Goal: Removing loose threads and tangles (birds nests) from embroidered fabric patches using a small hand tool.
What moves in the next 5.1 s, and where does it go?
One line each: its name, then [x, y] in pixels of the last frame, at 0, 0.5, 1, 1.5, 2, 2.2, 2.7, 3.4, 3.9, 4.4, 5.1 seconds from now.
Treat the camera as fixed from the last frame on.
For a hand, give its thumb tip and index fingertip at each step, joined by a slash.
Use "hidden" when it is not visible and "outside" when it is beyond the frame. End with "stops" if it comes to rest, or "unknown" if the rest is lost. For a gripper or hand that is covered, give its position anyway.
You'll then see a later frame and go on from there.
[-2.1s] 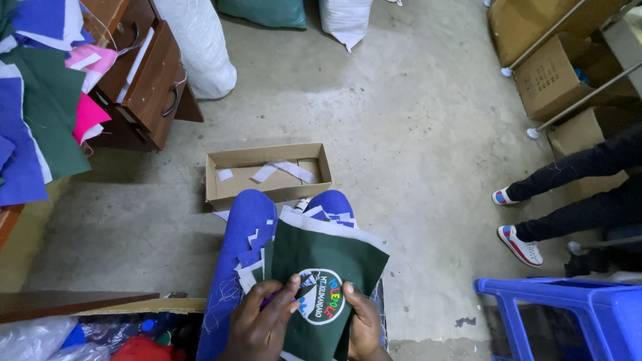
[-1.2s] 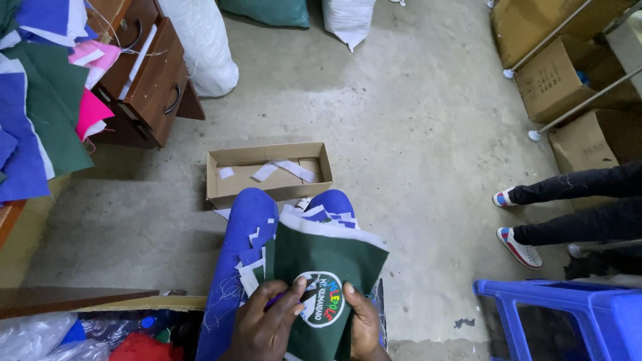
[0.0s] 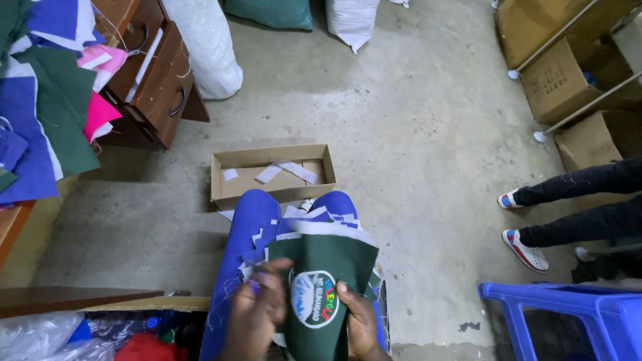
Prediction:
purple thread snips: [257, 284] [289, 303] [274, 278] [266, 301] [272, 291] [241, 292] [280, 281] [278, 285] [275, 284] [280, 283] [276, 279]
left hand: [273, 289]/[280, 263] [295, 298]/[303, 272] [294, 278]/[294, 287] [284, 290]/[287, 270] [296, 288]/[293, 296] [267, 296]/[269, 293] [287, 296]/[299, 264] [293, 298]/[299, 272] [291, 298]/[297, 273] stops
right hand: [341, 288]/[320, 280] [340, 290]/[320, 283] [333, 288]/[316, 287] [336, 287]/[322, 283] [328, 304]/[324, 291] [344, 280]/[342, 266] [337, 284]/[328, 272] [342, 285]/[328, 281] [342, 286]/[327, 280] [342, 285]/[326, 285] [337, 292]/[324, 289]

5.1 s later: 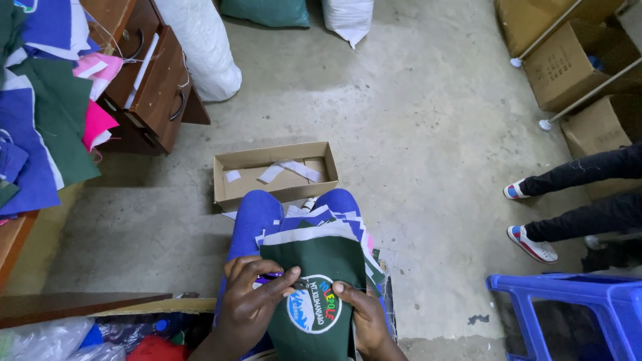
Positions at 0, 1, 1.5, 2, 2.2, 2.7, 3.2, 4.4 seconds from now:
left hand: [292, 293]/[298, 272] [297, 290]/[298, 270] [298, 293]/[301, 271] [293, 294]/[305, 272] [291, 291]/[298, 269] [300, 303]/[304, 278] [298, 300]/[306, 274] [301, 293]/[304, 271]
right hand: [340, 289]/[327, 286] [341, 286]/[328, 288] [340, 290]/[327, 291] [341, 285]/[328, 278] [340, 287]/[331, 286] [345, 283]/[335, 271] [347, 283]/[341, 265] [344, 283]/[336, 266]

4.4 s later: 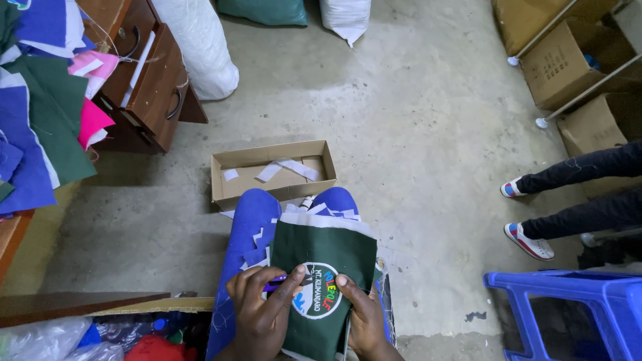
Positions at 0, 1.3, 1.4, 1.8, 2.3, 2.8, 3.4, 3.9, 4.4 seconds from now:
right hand: [342, 281]/[334, 265] [344, 285]/[334, 275] [344, 284]/[336, 274] [344, 285]/[334, 276] [345, 285]/[332, 280] [343, 283]/[331, 272] [341, 284]/[326, 276] [339, 289]/[330, 279] [343, 278]/[330, 261]

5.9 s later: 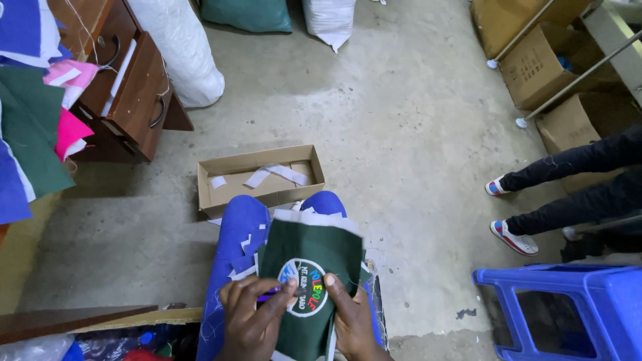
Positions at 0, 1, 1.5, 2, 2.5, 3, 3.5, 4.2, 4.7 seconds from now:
green embroidered fabric patch: [306, 284] [306, 288] [308, 289] [307, 287] [306, 281] [311, 276] [309, 284] [305, 287] [320, 274]
left hand: [292, 304]/[297, 287] [296, 308]/[305, 284] [297, 303]/[297, 280] [288, 292]/[284, 271] [281, 298]/[286, 288] [278, 293]/[295, 262] [282, 283]/[287, 266] [283, 285]/[285, 271] [269, 298]/[264, 293]
right hand: [331, 278]/[313, 273] [329, 279]/[314, 279] [332, 279]/[320, 274] [336, 277]/[315, 274] [334, 270]/[317, 267] [343, 272]/[331, 266] [338, 271]/[324, 271] [333, 273]/[318, 278] [353, 252]/[336, 255]

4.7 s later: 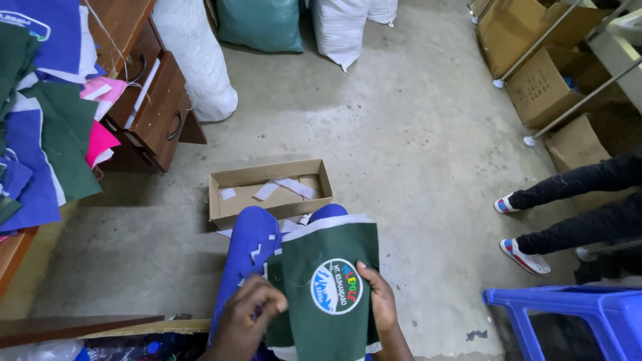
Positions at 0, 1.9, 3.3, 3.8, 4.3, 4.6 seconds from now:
small purple lighter: hidden outside hidden [300, 281] [295, 277] [292, 277]
left hand: [283, 307]/[278, 302] [2, 307]/outside unknown

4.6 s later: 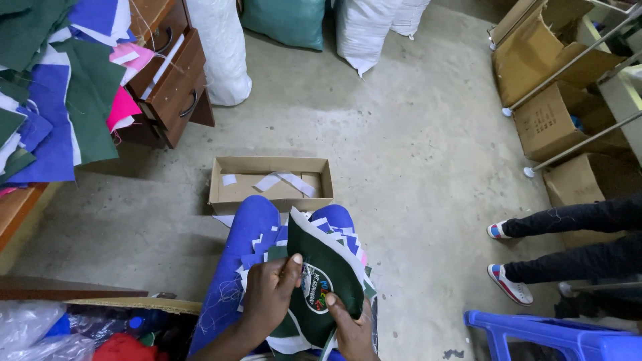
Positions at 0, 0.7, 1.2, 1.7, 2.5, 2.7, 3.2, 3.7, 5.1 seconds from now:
green embroidered fabric patch: [321, 285] [326, 281] [327, 280] [322, 284] [336, 275] [337, 276] [329, 274] [329, 275] [335, 301]
small purple lighter: [298, 271] [302, 274] [298, 271] hidden hidden hidden hidden hidden [253, 250]
left hand: [298, 258]/[295, 289] [301, 266]/[292, 293] [296, 260]/[289, 286] [297, 255]/[289, 280] [301, 271]/[291, 294] [308, 281]/[295, 304] [315, 286]/[309, 304] [313, 280]/[305, 300] [249, 258]/[252, 266]
right hand: [328, 298]/[327, 279] [345, 290]/[342, 269] [349, 289]/[346, 269] [342, 293]/[346, 271] [363, 283]/[357, 265] [363, 284]/[356, 266] [366, 291]/[349, 274] [368, 292]/[351, 272] [352, 317]/[376, 288]

